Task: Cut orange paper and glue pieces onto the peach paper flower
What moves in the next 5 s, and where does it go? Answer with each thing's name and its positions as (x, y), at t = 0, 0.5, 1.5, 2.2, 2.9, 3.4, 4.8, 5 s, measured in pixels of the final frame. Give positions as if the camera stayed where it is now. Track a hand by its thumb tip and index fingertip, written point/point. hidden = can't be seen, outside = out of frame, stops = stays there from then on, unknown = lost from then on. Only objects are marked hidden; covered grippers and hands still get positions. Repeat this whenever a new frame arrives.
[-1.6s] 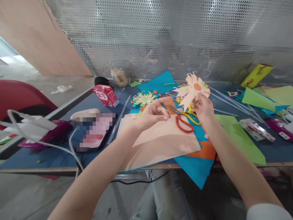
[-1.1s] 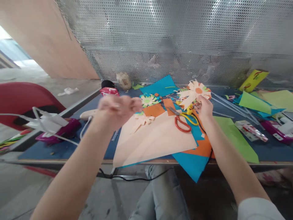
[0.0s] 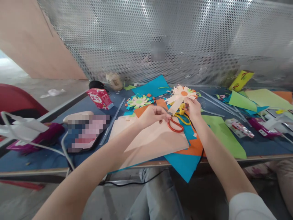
peach paper flower with orange center and ribbon tails: (184, 95) (181, 95) (176, 103) (175, 101) (175, 95) (171, 98) (164, 109) (162, 109)
left hand: (171, 117)/(168, 119) (166, 117)/(170, 116) (165, 113)/(165, 116) (166, 116)/(169, 116) (209, 215)/outside unknown
right hand: (185, 98)/(186, 99) (184, 98)/(185, 100) (181, 100)/(182, 105) (180, 99)/(179, 104) (180, 99)/(179, 101) (177, 101)/(177, 106) (171, 105)/(172, 106) (175, 102)/(175, 103)

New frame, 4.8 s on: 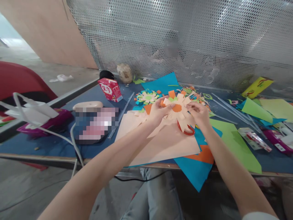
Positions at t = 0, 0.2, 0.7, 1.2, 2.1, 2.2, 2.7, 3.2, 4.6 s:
peach paper flower with orange center and ribbon tails: (177, 109) (175, 109) (176, 110) (176, 110) (179, 113) (180, 113) (180, 113) (181, 114) (164, 95)
left hand: (175, 105)/(169, 97) (173, 104)/(167, 98) (175, 105)/(170, 100) (175, 105)/(169, 101) (175, 107)/(170, 100) (176, 106)/(171, 100) (174, 104)/(170, 101) (176, 106)/(171, 103) (155, 90)/(151, 91)
right hand: (186, 106)/(186, 107) (190, 103)/(190, 104) (193, 102)/(193, 101) (206, 97)/(207, 100) (183, 109)/(187, 112) (183, 108)/(190, 113) (184, 108)/(189, 111) (185, 106)/(188, 110) (192, 103)/(191, 100)

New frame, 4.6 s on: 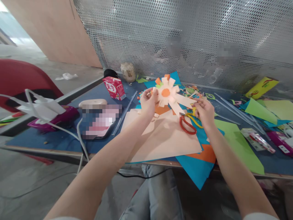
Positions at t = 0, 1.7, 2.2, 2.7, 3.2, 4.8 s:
peach paper flower with orange center and ribbon tails: (167, 94) (174, 131) stops
scissors with red and yellow handles: (187, 120) (184, 114) (184, 115) (186, 114) (199, 101) (199, 100)
small orange paper sheet: hidden (163, 110) (168, 101) (160, 86) (165, 90) (165, 93)
left hand: (158, 89)/(155, 90) (158, 111)/(157, 107) (160, 99)/(162, 99) (151, 89)/(152, 90) (158, 93)/(158, 93) (161, 96)/(160, 96)
right hand: (195, 102)/(194, 100) (192, 122)/(191, 119) (192, 123)/(191, 120) (191, 121)/(189, 118) (198, 107)/(201, 101) (195, 100)/(204, 98)

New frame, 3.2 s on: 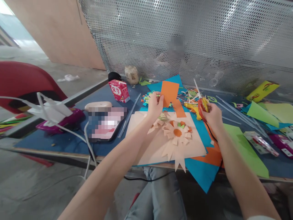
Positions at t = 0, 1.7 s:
right hand: (201, 110)/(204, 104) (198, 103)/(207, 101)

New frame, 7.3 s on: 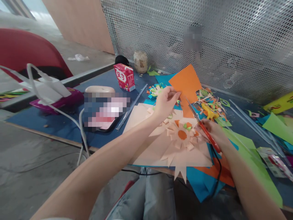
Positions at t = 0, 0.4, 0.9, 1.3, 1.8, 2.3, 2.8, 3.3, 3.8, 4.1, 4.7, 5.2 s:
small orange paper sheet: (186, 85) (185, 85) (187, 86) (186, 86) (187, 86) (189, 88) (188, 87) (188, 89) stops
left hand: (179, 93)/(178, 94) (179, 93)/(177, 94) (180, 95)/(180, 95) (180, 95)/(180, 95) (182, 95)/(181, 96) (183, 96)/(181, 98) (181, 94)/(181, 98) (182, 96)/(182, 100) stops

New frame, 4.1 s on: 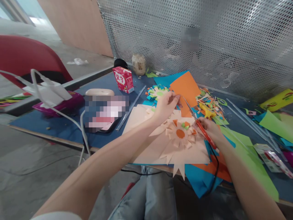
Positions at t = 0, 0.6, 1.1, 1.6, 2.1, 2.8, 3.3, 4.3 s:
small orange paper sheet: (185, 89) (186, 90) (185, 90) (187, 92) (188, 93) (189, 95) (188, 95) (192, 99)
left hand: (179, 96)/(178, 101) (179, 97)/(179, 101) (180, 97)/(179, 102) (180, 99)/(180, 103) (182, 100)/(182, 105) (183, 101)/(183, 106) (179, 98)/(180, 101) (183, 101)/(183, 105)

